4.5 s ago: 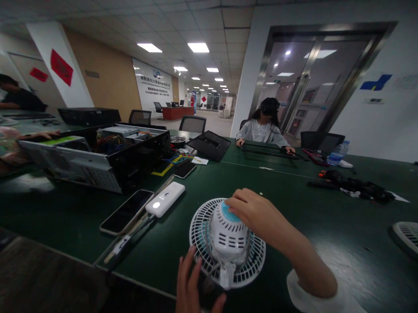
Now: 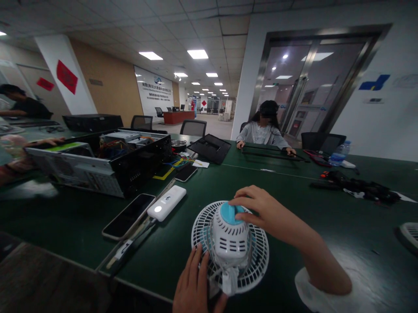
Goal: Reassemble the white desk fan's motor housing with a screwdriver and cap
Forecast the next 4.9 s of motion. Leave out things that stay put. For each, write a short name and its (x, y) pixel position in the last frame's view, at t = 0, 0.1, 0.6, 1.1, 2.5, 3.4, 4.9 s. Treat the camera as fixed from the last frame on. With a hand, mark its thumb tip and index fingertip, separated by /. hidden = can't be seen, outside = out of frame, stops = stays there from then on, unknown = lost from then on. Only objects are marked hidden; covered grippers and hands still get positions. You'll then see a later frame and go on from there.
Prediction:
right hand: (236, 215)/(226, 206) (235, 216)/(229, 206) (227, 201)/(232, 211) (241, 215)/(226, 213) (241, 216)/(226, 215) (229, 204)/(224, 200) (235, 216)/(225, 213)

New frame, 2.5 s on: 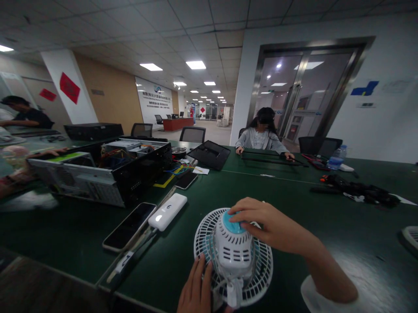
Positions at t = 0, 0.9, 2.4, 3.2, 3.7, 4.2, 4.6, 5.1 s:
right hand: (243, 224)/(228, 223) (230, 212)/(225, 208) (237, 224)/(227, 222) (237, 211)/(227, 211) (234, 222)/(230, 221) (233, 214)/(222, 202) (241, 216)/(226, 214) (231, 217)/(228, 213)

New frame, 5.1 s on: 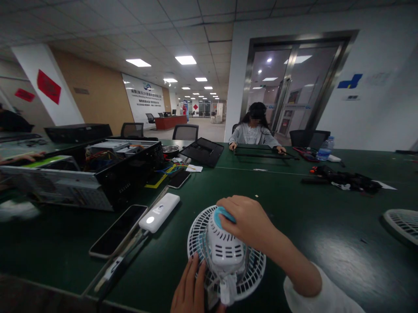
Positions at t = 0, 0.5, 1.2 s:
right hand: (221, 214)/(219, 210) (231, 214)/(221, 217) (223, 214)/(219, 214)

